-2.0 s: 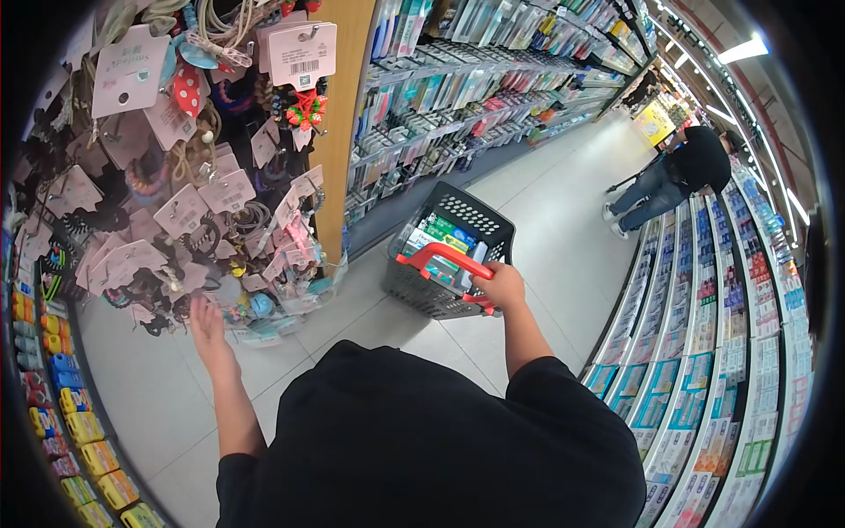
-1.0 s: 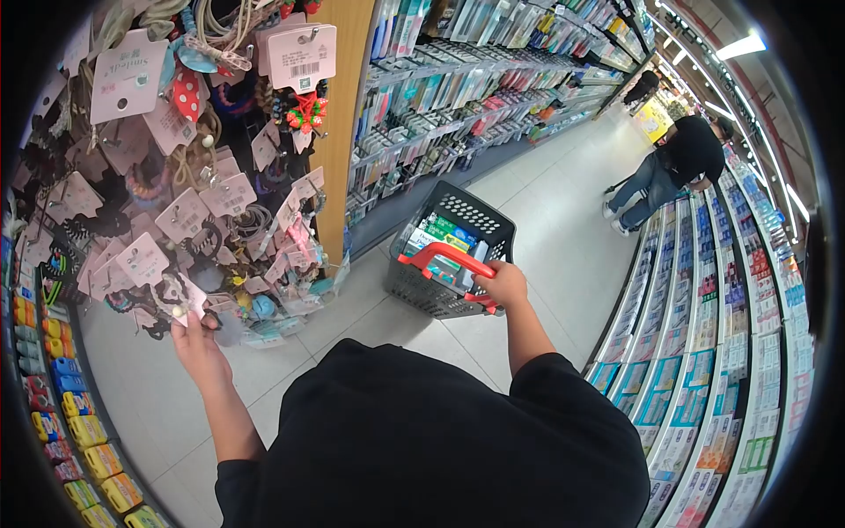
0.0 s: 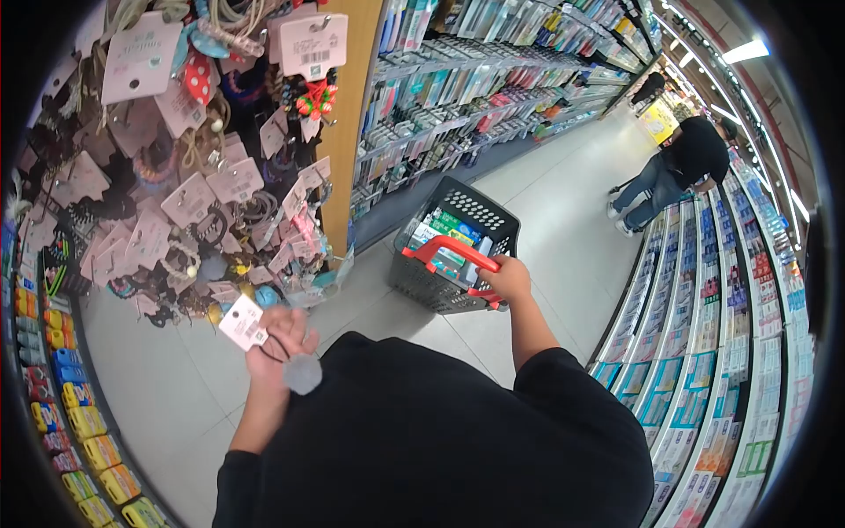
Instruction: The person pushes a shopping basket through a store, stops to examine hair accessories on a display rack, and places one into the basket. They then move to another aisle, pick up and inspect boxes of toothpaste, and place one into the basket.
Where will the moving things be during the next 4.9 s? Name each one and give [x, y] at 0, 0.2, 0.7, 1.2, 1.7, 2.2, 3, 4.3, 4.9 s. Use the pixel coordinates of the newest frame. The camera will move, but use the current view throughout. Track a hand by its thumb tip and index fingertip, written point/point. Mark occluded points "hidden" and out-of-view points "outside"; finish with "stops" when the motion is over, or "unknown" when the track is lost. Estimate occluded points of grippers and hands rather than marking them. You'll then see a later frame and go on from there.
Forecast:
black shopping basket with red handle: [456, 246] [447, 257] [436, 264] [433, 268] [438, 262] [438, 260] [474, 236] [531, 173] [550, 136]
hair tie with gray pompom on a pink card: [253, 331] [261, 312] [249, 293] [215, 287] [205, 290] [198, 290] hidden hidden hidden
left hand: [248, 318]/[259, 329] [250, 296]/[268, 315] [224, 294]/[239, 288] [199, 288]/[202, 286] [188, 290]/[184, 274] [180, 290]/[175, 276] [207, 297]/[195, 296] [496, 169]/[488, 171] [528, 136]/[522, 140]
right hand: [479, 273]/[490, 268] [484, 268]/[492, 263] [480, 269]/[491, 264] [481, 268]/[490, 264] [481, 269]/[490, 265] [481, 269]/[491, 264] [480, 270]/[491, 266] [505, 192]/[512, 201] [535, 149]/[540, 161]

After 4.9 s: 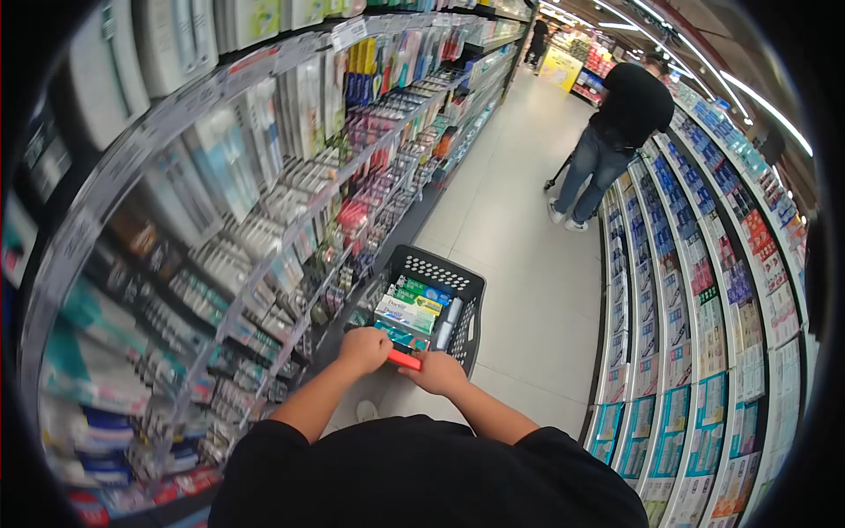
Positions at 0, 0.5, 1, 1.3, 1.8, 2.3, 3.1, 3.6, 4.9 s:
black shopping basket with red handle: [422, 312] [460, 235] [501, 183] [506, 164] [503, 131] [514, 112] [527, 101] [527, 90] [538, 81]
left hand: [386, 340]/[381, 345] [436, 248]/[424, 260] [478, 190]/[469, 199] [490, 169]/[483, 175] [508, 139]/[501, 145] [513, 119]/[508, 124] [517, 102]/[513, 105] [524, 92]/[521, 95] [528, 81]/[525, 83]
right hand: [400, 371]/[419, 368] [445, 273]/[461, 279] [487, 207]/[496, 214] [503, 178]/[510, 185] [516, 150]/[521, 156] [521, 123]/[525, 129] [524, 106]/[525, 112] [529, 98]/[532, 102] [535, 83]/[536, 86]

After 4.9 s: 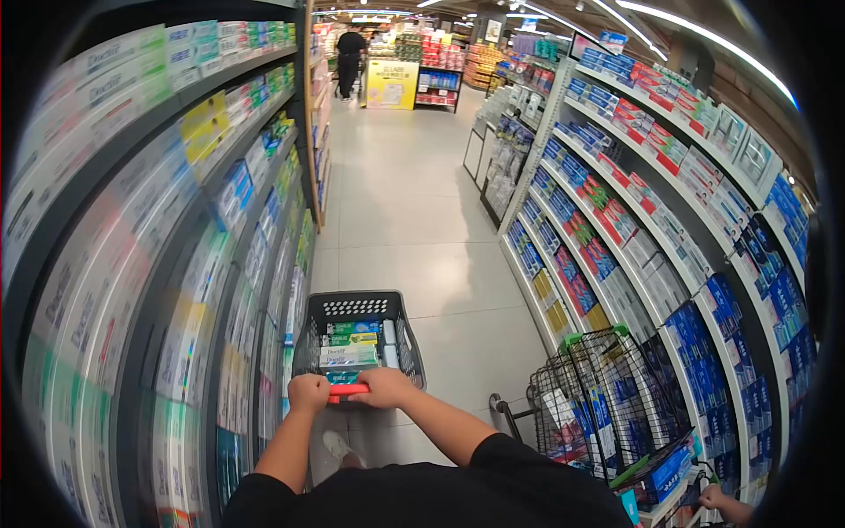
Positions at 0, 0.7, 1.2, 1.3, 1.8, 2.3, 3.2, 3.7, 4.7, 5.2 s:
black shopping basket with red handle: [358, 345] [335, 256] [336, 231] [339, 227] [349, 209] [348, 198] [323, 254] [303, 254] hidden hidden
white and yellow Doctor toothpaste box: hidden hidden hidden hidden hidden hidden [167, 352] [162, 351] [165, 351] [281, 355]
left hand: [326, 380]/[322, 386] [328, 291]/[325, 299] [331, 262]/[327, 271] [331, 259]/[328, 268] [332, 244]/[329, 252] [329, 236]/[321, 230] [270, 367]/[260, 370] [178, 359]/[159, 355] [183, 361]/[158, 353] [307, 363]/[284, 375]
right hand: [352, 401]/[363, 387] [343, 295]/[359, 300] [346, 261]/[362, 268] [346, 257]/[361, 265] [346, 251]/[359, 252] [347, 236]/[357, 240] [308, 242]/[318, 252] [315, 256]/[312, 257] [303, 268]/[287, 268] [281, 308]/[254, 313]

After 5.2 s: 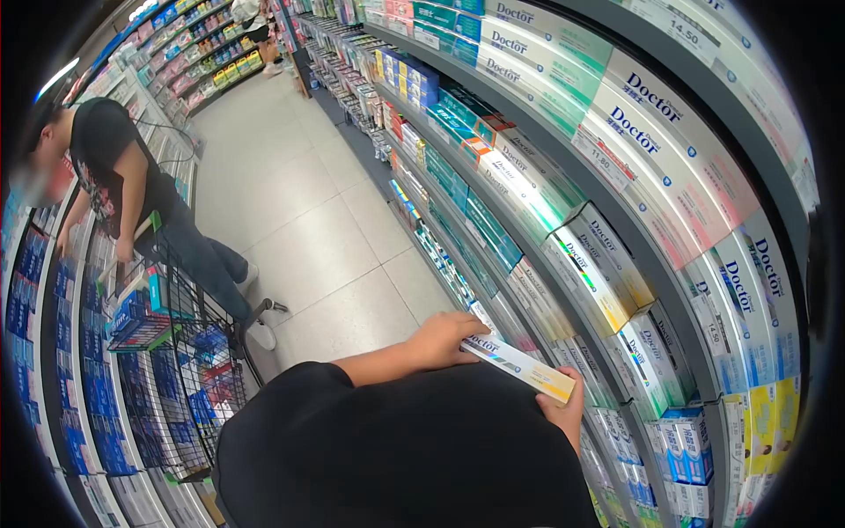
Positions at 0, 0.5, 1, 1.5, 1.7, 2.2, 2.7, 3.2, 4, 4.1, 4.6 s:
black shopping basket with red handle: hidden hidden hidden hidden hidden hidden [583, 447] [583, 447] [583, 447] [583, 447] [589, 501]
white and yellow Doctor toothpaste box: [518, 366] [526, 354] [542, 352] [546, 361] [546, 364] [534, 365] [543, 360] [544, 374] [529, 375] [553, 341] [606, 273]
left hand: [474, 361]/[487, 332] [493, 328]/[493, 301] [493, 307]/[506, 302] [515, 302]/[509, 323] [514, 305]/[509, 331] [509, 290]/[512, 321] [512, 315]/[519, 305] [511, 355]/[529, 317] [540, 385]/[545, 354] [556, 360]/[573, 328] [608, 293]/[629, 267]
right hand: [537, 396]/[561, 369] [587, 385]/[586, 366] [589, 408]/[605, 380] [591, 415]/[589, 401] [589, 414]/[583, 405] [593, 409]/[581, 398] [596, 411]/[613, 415] [581, 418]/[613, 398] [569, 412]/[591, 406] [587, 425]/[611, 429] [559, 452]/[569, 466]

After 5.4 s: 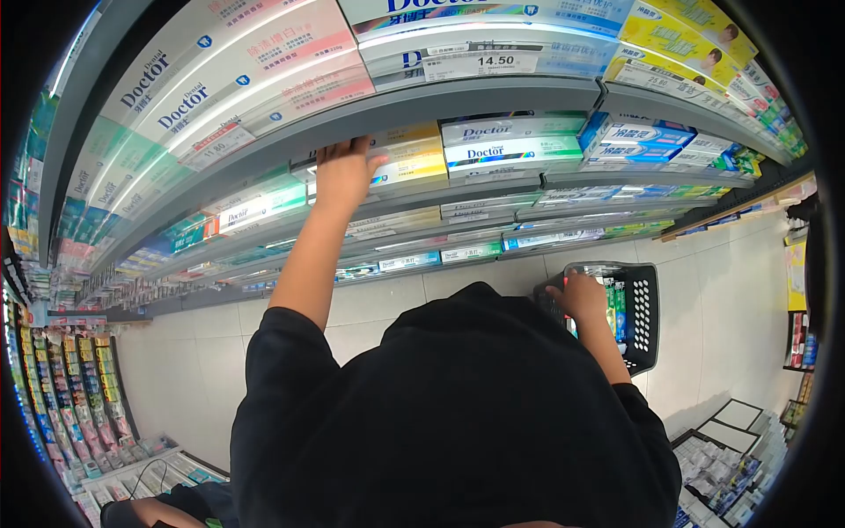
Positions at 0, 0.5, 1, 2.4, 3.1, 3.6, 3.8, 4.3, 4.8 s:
black shopping basket with red handle: [607, 314] [606, 315] [597, 325] [658, 318] hidden hidden hidden hidden [608, 345]
white and green Doctor toothpaste box: [512, 128] [512, 128] [512, 128] [527, 123] [520, 291] [440, 305] [441, 305] [456, 284] [496, 282]
left hand: [383, 160]/[367, 127] [384, 154]/[367, 131] [383, 155]/[369, 130] [516, 137]/[504, 103] [514, 317]/[516, 269] [425, 344]/[407, 289] [391, 314]/[347, 275] [390, 291]/[384, 268] [411, 263]/[434, 283]
right hand: [550, 290]/[573, 281] [550, 292]/[572, 282] [568, 288]/[585, 273] [613, 314]/[621, 320] [591, 310]/[600, 259] [496, 302]/[503, 258] [547, 267]/[535, 239] [561, 288]/[543, 230] [588, 247]/[559, 257]

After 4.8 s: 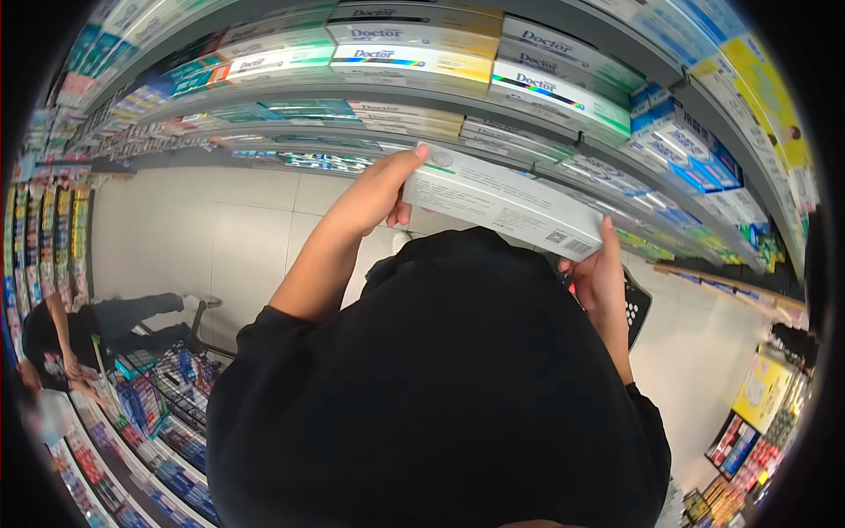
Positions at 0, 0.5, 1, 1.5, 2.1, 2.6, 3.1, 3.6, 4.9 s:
black shopping basket with red handle: [615, 298] [615, 298] [615, 298] [615, 298] [620, 319] [656, 345] [659, 355] [656, 358] [661, 367]
white and green Doctor toothpaste box: [504, 202] [504, 218] [513, 232] [487, 252] [588, 117] [603, 85] [613, 90] [605, 84] [628, 85]
left hand: [420, 144]/[435, 180] [427, 143]/[439, 193] [392, 144]/[446, 174] [445, 253]/[458, 215] [561, 135]/[561, 89] [579, 96]/[580, 56] [585, 98]/[594, 63] [578, 88]/[588, 56] [623, 234]/[625, 199]
right hand: [608, 216]/[573, 214] [603, 237]/[562, 238] [603, 275]/[593, 234] [562, 294]/[571, 246] [587, 295]/[624, 284] [592, 296]/[626, 288] [589, 297]/[622, 288] [591, 297]/[623, 289] [604, 321]/[603, 338]

